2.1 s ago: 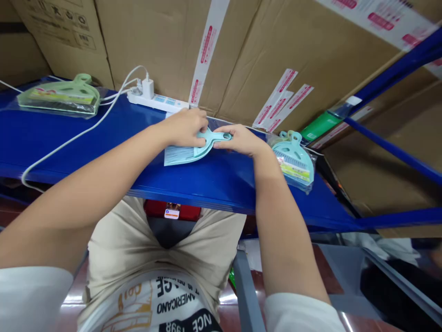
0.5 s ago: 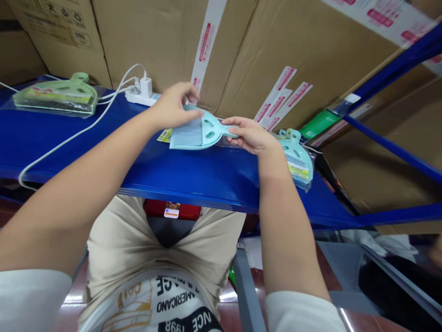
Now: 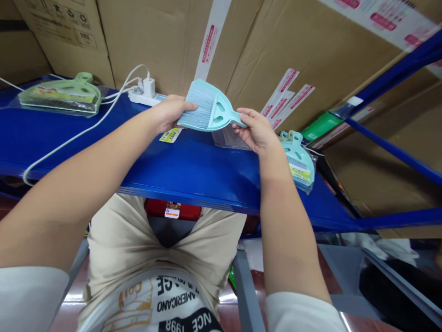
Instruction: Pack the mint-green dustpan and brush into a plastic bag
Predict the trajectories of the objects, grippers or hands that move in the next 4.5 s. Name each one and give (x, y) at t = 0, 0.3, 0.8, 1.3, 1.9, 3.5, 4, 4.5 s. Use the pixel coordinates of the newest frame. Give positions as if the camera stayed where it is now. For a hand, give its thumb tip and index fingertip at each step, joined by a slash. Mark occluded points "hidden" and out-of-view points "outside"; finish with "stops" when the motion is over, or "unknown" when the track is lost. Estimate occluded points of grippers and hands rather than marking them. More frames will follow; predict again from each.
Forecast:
mint-green hand brush: (212, 111) (181, 61) (198, 103) (204, 108) (208, 100) (199, 110) (200, 100) (197, 104)
mint-green dustpan: (209, 109) (177, 62) (196, 102) (201, 107) (205, 99) (197, 108) (197, 99) (194, 103)
clear plastic bag: (228, 138) (221, 133) (221, 133) (220, 124) (235, 95) (217, 113) (218, 104) (217, 106)
left hand: (201, 108)/(199, 108) (164, 72)/(169, 64) (185, 103)/(188, 99) (194, 107)/(194, 103) (196, 98)/(196, 93) (190, 107)/(187, 101) (187, 101)/(186, 97) (184, 103)/(184, 99)
right hand: (228, 113)/(232, 112) (220, 124)/(224, 124) (227, 138)/(228, 129) (221, 126)/(219, 117) (224, 116)/(222, 108) unknown

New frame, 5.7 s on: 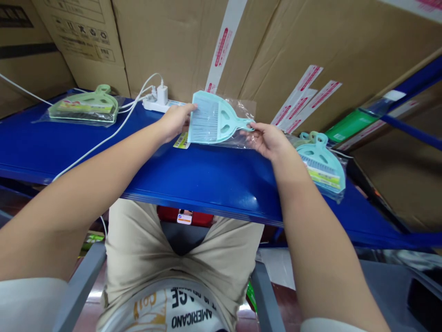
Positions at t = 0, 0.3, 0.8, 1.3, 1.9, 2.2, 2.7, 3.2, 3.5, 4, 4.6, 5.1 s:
mint-green hand brush: (218, 121) (228, 118) (242, 129) (238, 135) (233, 140) (233, 141) (225, 143) stops
mint-green dustpan: (215, 120) (225, 117) (239, 130) (235, 136) (231, 141) (231, 142) (223, 144) stops
clear plastic bag: (230, 124) (227, 123) (235, 131) (233, 137) (231, 143) (230, 144) (223, 145) stops
yellow-green label card: (182, 140) (182, 140) (186, 138) (186, 140) (191, 146) (195, 140) (197, 145) (199, 146) (199, 145) (199, 143) (195, 139) (193, 140)
left hand: (196, 109)/(198, 110) (196, 122)/(195, 115) (192, 134)/(194, 127) (195, 138)/(198, 128) (194, 141)/(190, 137) (197, 128)/(192, 119) (203, 133)/(195, 118) (198, 134)/(194, 119) (199, 133)/(194, 118) (200, 130)/(196, 116) (194, 134)/(192, 111) (194, 131)/(197, 119)
right hand: (244, 127)/(248, 126) (253, 124)/(253, 123) (269, 128)/(266, 125) unknown

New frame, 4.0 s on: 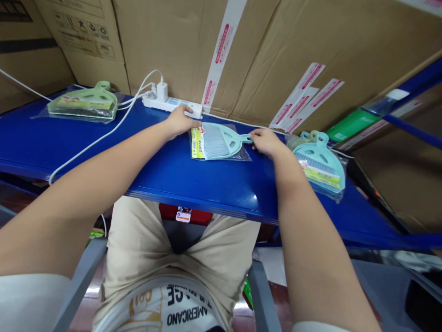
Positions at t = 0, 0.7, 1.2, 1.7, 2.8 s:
clear plastic bag: (222, 144) (221, 144) (221, 144) (220, 145) (214, 151)
left hand: (199, 128)/(195, 113) (193, 132)/(191, 109) (193, 128)/(196, 117) (193, 131)/(198, 117) (200, 138)/(204, 130)
right hand: (250, 139)/(241, 142) (249, 139)/(242, 141) (250, 138)/(246, 141) (232, 125)/(232, 130) (204, 133)/(207, 138)

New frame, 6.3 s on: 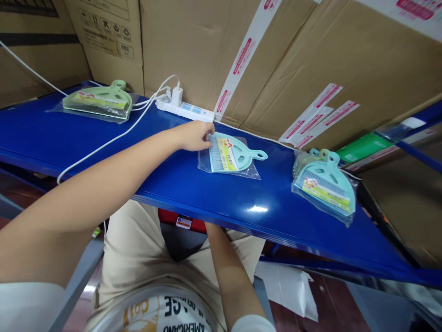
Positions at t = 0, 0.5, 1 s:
left hand: (209, 146)/(213, 137) (208, 146)/(212, 138) (202, 146)/(200, 132)

